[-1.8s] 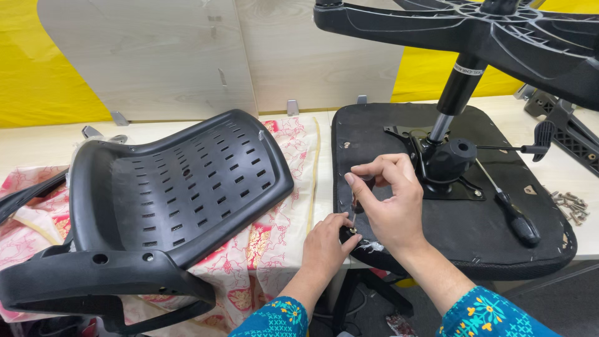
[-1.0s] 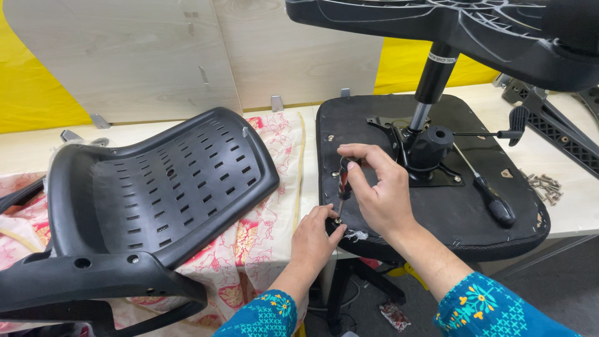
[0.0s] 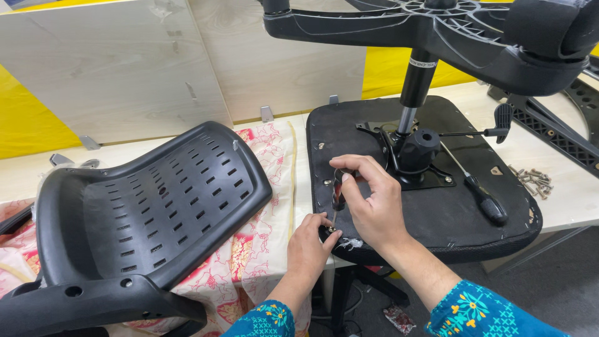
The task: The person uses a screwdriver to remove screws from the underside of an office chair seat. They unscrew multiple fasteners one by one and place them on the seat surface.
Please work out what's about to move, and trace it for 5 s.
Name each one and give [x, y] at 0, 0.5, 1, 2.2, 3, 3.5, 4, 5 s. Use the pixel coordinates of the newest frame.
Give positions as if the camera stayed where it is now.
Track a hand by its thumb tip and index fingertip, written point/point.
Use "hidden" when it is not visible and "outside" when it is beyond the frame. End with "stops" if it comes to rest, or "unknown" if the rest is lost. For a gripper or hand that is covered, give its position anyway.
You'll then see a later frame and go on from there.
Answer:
red and black handled screwdriver: [338, 192] [336, 189] [338, 187] [333, 196] [333, 197] [335, 196] [332, 199] [331, 203]
right hand: [345, 176]/[334, 165] [342, 173]/[336, 159] [343, 169]/[338, 151] [328, 177]/[327, 163] [332, 178]/[329, 166] [336, 175]/[333, 164] [327, 182]/[325, 171] [323, 187]/[326, 175]

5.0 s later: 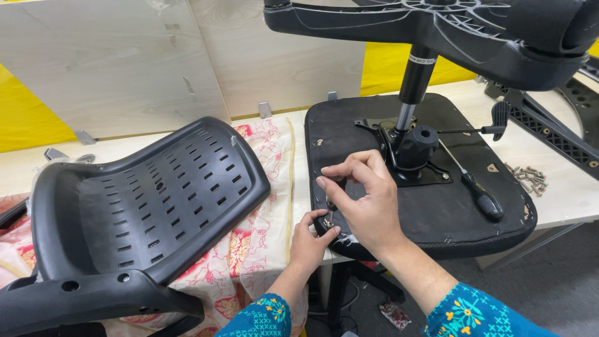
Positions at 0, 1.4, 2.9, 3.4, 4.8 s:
red and black handled screwdriver: [331, 198] [338, 192] [346, 190] [342, 191] [335, 189]
right hand: [324, 183]/[327, 171] [344, 176]/[337, 163] [347, 174]/[347, 158] [341, 174]/[335, 165] [330, 173]/[331, 161]

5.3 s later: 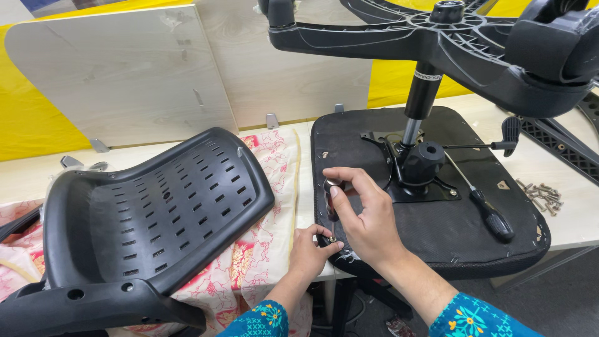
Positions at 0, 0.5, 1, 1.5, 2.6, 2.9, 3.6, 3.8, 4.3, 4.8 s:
red and black handled screwdriver: [331, 205] [334, 206] [336, 208] [339, 213] [378, 205] [397, 209] [394, 216] stops
small metal screw: [332, 239] [333, 240] [332, 239] [332, 239] [330, 235] [329, 238] [327, 235] [330, 236] [341, 233] [352, 230]
left hand: [342, 247]/[328, 238] [343, 248]/[328, 240] [342, 247]/[327, 240] [341, 246]/[327, 239] [341, 243]/[327, 239] [338, 245]/[329, 227] [335, 241]/[327, 237] [337, 237]/[324, 234] [341, 234]/[330, 236] [354, 235]/[352, 225]
right hand: [333, 191]/[327, 176] [335, 189]/[328, 178] [334, 192]/[329, 176] [330, 203]/[333, 183] [395, 190]/[402, 171] [427, 212]/[431, 210] [418, 228]/[423, 226] [419, 227]/[424, 226] [417, 227]/[422, 226] [417, 223]/[415, 218]

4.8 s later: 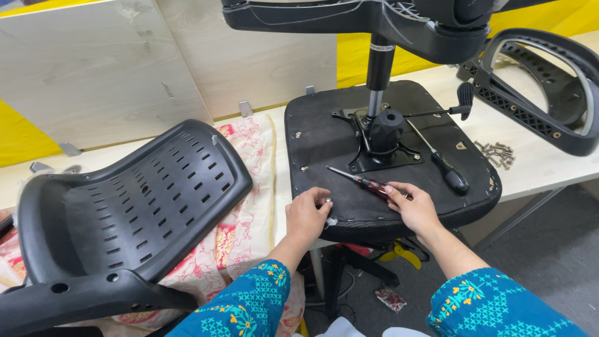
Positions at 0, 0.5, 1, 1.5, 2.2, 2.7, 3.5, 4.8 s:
red and black handled screwdriver: [369, 185] [373, 180] [375, 178] [361, 155] [307, 139] [303, 138] [304, 145] [296, 135]
small metal screw: [328, 200] [346, 188] stops
left hand: [330, 204]/[327, 196] [348, 190]/[338, 181] [342, 189]/[333, 184] [352, 223]/[313, 180] stops
right hand: [387, 188]/[386, 185] [398, 184]/[391, 183] [400, 183]/[394, 182] [380, 152]/[383, 146] [304, 127]/[307, 116] [300, 125]/[303, 115] [296, 130]/[305, 119] [285, 117]/[287, 105]

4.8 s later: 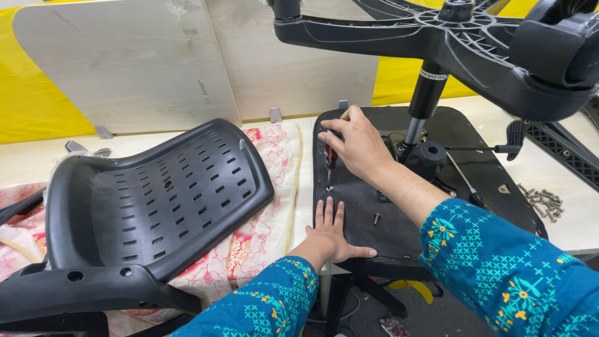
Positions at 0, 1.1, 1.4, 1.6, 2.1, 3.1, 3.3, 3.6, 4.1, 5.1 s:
right hand: [322, 136]/[324, 123] [314, 139]/[315, 133] [317, 134]/[317, 124] [314, 142]/[320, 130] [313, 143]/[322, 132] [316, 139]/[319, 128] [319, 138]/[322, 133] [321, 139]/[323, 131] [325, 135]/[324, 128] [327, 132]/[326, 126]

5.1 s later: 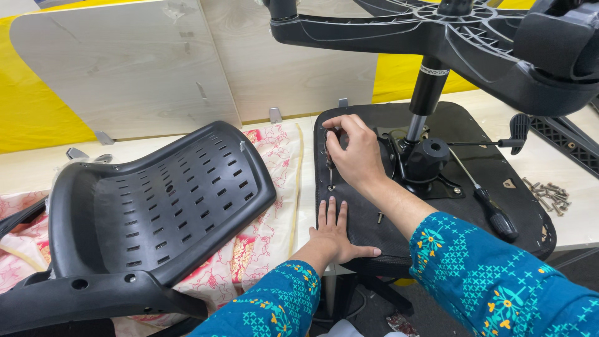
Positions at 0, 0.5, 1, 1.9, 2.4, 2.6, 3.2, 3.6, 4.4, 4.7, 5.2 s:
right hand: [328, 133]/[326, 127] [329, 132]/[325, 125] [320, 135]/[320, 129] [318, 142]/[321, 132] [323, 136]/[325, 128] [324, 138]/[325, 132] [321, 136]/[320, 132] [322, 139]/[325, 131] [332, 133]/[329, 124] [319, 142]/[323, 133] [326, 135]/[322, 125]

